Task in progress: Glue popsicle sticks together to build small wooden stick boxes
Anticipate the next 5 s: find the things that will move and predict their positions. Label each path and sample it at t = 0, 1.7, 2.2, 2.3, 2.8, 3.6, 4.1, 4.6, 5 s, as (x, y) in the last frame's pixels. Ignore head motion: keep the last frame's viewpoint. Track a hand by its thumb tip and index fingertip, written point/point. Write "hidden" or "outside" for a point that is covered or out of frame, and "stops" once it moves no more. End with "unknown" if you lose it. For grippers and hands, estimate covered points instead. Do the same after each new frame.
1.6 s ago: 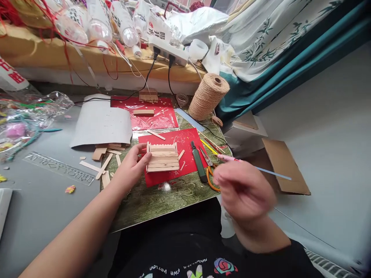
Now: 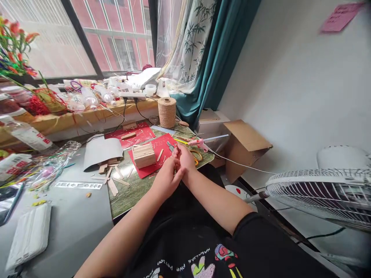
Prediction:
left hand: (184, 168)/(181, 169) (127, 162)/(131, 163) (135, 147)/(131, 143) (134, 144)/(129, 143) (118, 146)/(119, 152) (122, 148)/(125, 151) (143, 161)/(143, 161) (138, 158)/(139, 159) (138, 154)/(136, 150)
right hand: (178, 144)/(178, 146) (216, 170)/(215, 170) unknown

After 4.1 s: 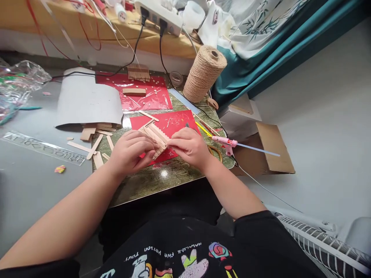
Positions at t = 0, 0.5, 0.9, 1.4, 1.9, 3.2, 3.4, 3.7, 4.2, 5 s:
left hand: (154, 152)/(154, 152) (150, 150)/(150, 152) (151, 140)/(149, 134) (155, 144)/(152, 141) (150, 143)/(149, 141) (154, 156)/(161, 134) (151, 140)/(154, 131) (165, 140)/(165, 131) (165, 138)/(162, 138) (154, 129)/(152, 131)
right hand: (172, 144)/(167, 146) (201, 120)/(202, 120) (170, 152)/(168, 146) (159, 145)/(154, 140) (152, 146)/(154, 140) (169, 140)/(170, 139) (195, 147)/(195, 145) (240, 154)/(243, 154) (225, 147)/(230, 141) (220, 147)/(214, 137)

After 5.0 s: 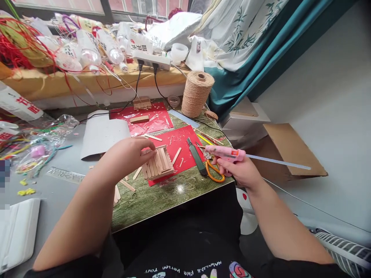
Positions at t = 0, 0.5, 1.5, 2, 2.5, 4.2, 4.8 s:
pink hot glue gun: (227, 154) (213, 155) (186, 156) (187, 156) (188, 156) (199, 157) (231, 152)
left hand: (154, 152)/(153, 153) (154, 152)/(151, 155) (155, 153)/(153, 157) (159, 153)/(159, 158) (161, 155)/(160, 159) (157, 155)/(164, 156) (163, 160)/(163, 164)

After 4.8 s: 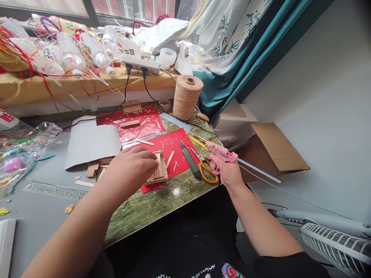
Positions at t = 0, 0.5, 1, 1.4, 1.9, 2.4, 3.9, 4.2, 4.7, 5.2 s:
wooden popsicle stick box: (154, 168) (154, 167) (156, 167) (158, 160) (172, 150) (153, 165) (156, 166) stops
pink hot glue gun: (222, 154) (236, 155) (230, 150) (225, 147) stops
left hand: (156, 166)/(156, 170) (158, 177)/(154, 146) (157, 179)/(156, 143) (154, 173)/(157, 137) (173, 167)/(151, 135) (161, 190)/(141, 173) (157, 166)/(160, 151) stops
right hand: (211, 155)/(210, 154) (228, 154)/(228, 152) unknown

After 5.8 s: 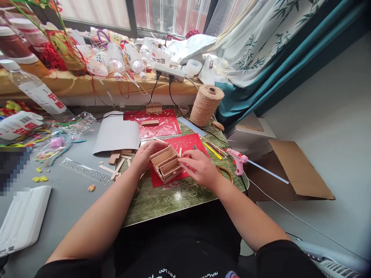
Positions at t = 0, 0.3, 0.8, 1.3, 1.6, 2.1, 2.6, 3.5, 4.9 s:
wooden popsicle stick box: (166, 164) (167, 164) (166, 166) (166, 169) (166, 169) (166, 169) (173, 158) stops
left hand: (157, 143)/(165, 146) (161, 149)/(168, 147) (162, 152)/(169, 148) (163, 155)/(170, 151) (162, 155)/(170, 151) (161, 147)/(167, 150) (167, 177)/(163, 139) (168, 175)/(165, 140) (169, 175)/(165, 140)
right hand: (184, 166)/(176, 162) (174, 162)/(174, 165) (173, 162)/(172, 165) (172, 164)/(173, 168) (174, 164)/(173, 168) (174, 165)/(170, 168) (180, 156)/(177, 157) (181, 153)/(179, 155) (177, 168)/(167, 157)

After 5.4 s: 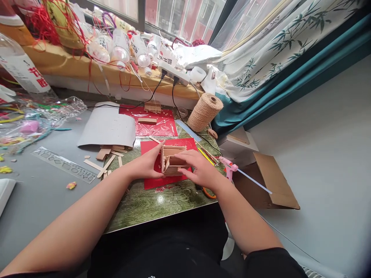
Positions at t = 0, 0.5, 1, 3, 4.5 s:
left hand: (164, 176)/(165, 141) (163, 176)/(164, 140) (168, 176)/(168, 147) (169, 181)/(171, 149) (170, 182)/(172, 153)
right hand: (181, 170)/(173, 157) (180, 170)/(171, 158) (176, 175)/(195, 151) (181, 177)/(185, 156) (180, 178)/(183, 158)

